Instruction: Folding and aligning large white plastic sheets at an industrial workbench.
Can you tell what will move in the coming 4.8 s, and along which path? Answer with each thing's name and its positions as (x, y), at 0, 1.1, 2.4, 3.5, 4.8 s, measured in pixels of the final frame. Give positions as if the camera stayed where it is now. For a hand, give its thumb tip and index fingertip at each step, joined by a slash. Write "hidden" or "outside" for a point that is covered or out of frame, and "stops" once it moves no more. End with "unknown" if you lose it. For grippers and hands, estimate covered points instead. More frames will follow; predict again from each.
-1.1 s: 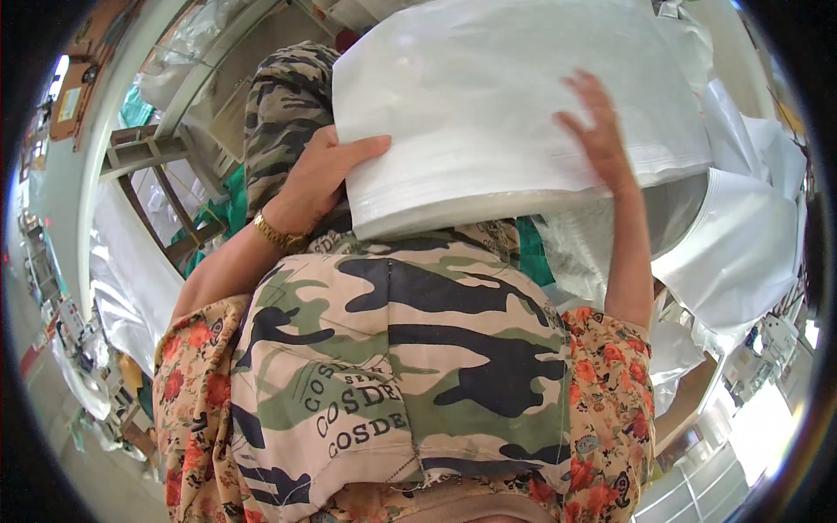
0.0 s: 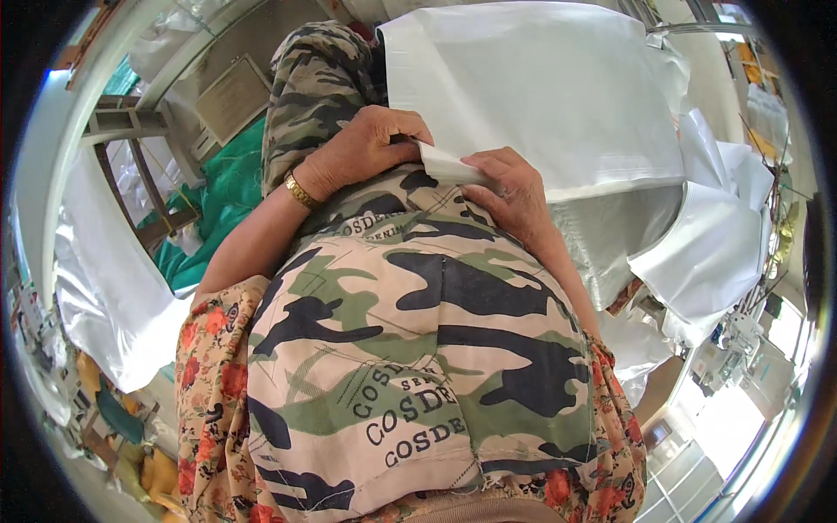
large white plastic sheet: (530, 98) (513, 92) (522, 92) (517, 95) (515, 99)
right hand: (468, 187)/(468, 161) (438, 149)/(436, 153) (475, 129)/(488, 142) (460, 164)/(468, 159) (433, 147)/(440, 144)

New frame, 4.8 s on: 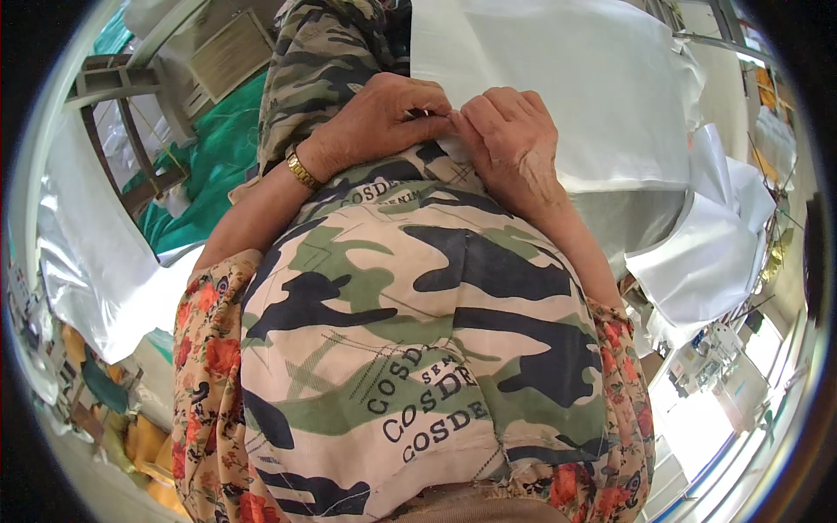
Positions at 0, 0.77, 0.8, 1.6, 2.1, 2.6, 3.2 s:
large white plastic sheet: (552, 85) (550, 92) (548, 93) (549, 92) (555, 90) (559, 90) (579, 96)
left hand: (450, 130)/(443, 118) (450, 121)/(440, 116) (447, 120)/(438, 115) (446, 140)/(446, 130) (450, 127)/(442, 116) (446, 121)/(437, 113) (446, 150)/(445, 133)
right hand: (459, 120)/(466, 118) (585, 145)/(590, 150) (583, 135)/(589, 134) (457, 135)/(471, 138) (595, 140)/(601, 152) (523, 151)/(524, 139) (571, 183)/(575, 153)

